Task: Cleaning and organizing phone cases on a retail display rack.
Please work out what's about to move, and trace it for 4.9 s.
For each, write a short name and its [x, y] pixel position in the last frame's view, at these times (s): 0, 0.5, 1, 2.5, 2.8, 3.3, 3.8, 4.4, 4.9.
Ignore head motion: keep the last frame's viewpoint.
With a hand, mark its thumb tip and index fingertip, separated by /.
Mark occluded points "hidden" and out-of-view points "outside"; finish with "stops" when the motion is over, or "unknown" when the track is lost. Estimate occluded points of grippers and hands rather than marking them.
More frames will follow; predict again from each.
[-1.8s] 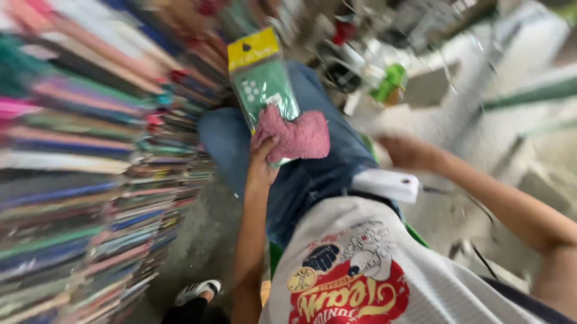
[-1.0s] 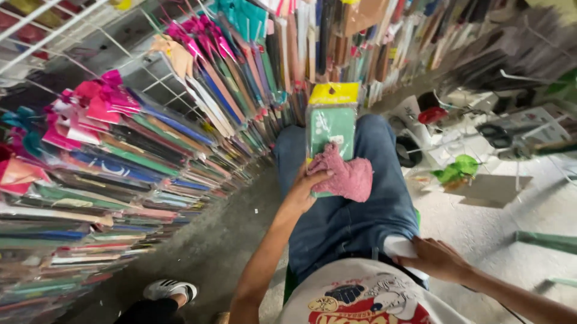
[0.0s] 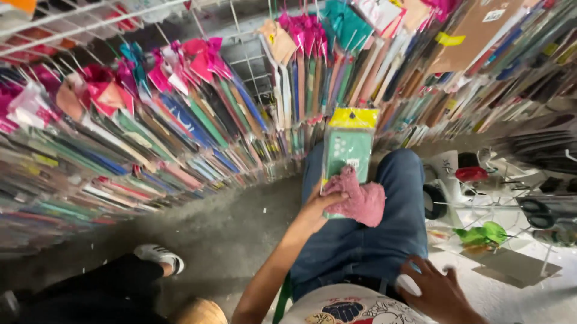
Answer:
green phone case in clear packet with yellow header: [348, 159] [344, 159] [338, 148] [327, 182] [340, 186] [341, 162] [341, 182] [335, 178] [327, 180]
pink cleaning cloth: [356, 198] [353, 196] [348, 191] [354, 180] [368, 150] [340, 186] [356, 171] [332, 199] [331, 215]
left hand: [345, 196]/[344, 168] [342, 195]/[343, 169] [330, 189]/[332, 164] [311, 167]/[337, 165] [325, 164]/[350, 164] [324, 152]/[352, 152] [322, 159]/[348, 153] [311, 161]/[342, 165] [299, 159]/[333, 156]
right hand: [402, 289]/[403, 264] [402, 293]/[396, 271] [396, 240]/[394, 231] [350, 183]/[347, 171] [368, 151]/[372, 137] [342, 171]/[345, 160] [354, 165]/[357, 158] [333, 190]/[337, 180] [327, 205]/[329, 193]

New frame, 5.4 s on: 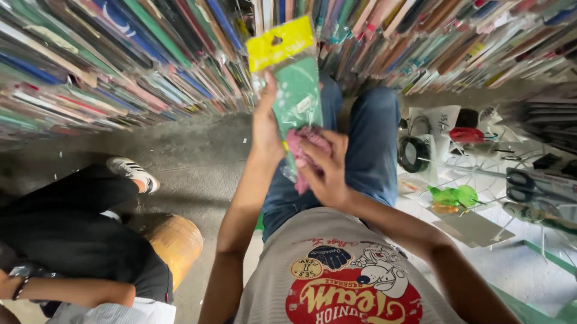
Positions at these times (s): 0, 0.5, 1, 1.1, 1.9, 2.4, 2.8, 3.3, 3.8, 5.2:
green phone case in clear packet with yellow header: [293, 97] [295, 105] [320, 127] [308, 131] [321, 134] [326, 155] [317, 158] [344, 144] [334, 144] [315, 146]
pink cleaning cloth: [305, 153] [326, 136] [346, 106] [334, 123] [323, 145] [353, 108] [335, 115] [359, 137] [333, 170] [343, 134]
left hand: [272, 79]/[302, 68] [291, 89]/[294, 71] [319, 105]/[309, 87] [303, 90]/[274, 71] [299, 114]/[329, 108] [316, 147]/[328, 125] [295, 131]/[316, 118] [325, 123]/[348, 118] [321, 129]/[346, 125] [297, 118]/[320, 111]
right hand: [303, 156]/[303, 139] [321, 138]/[341, 103] [351, 100]/[362, 76] [331, 117]/[348, 87] [320, 149]/[315, 131] [343, 118]/[345, 107] [333, 117]/[338, 108] [352, 137]/[358, 114] [340, 164]/[339, 144] [335, 139]/[347, 115]

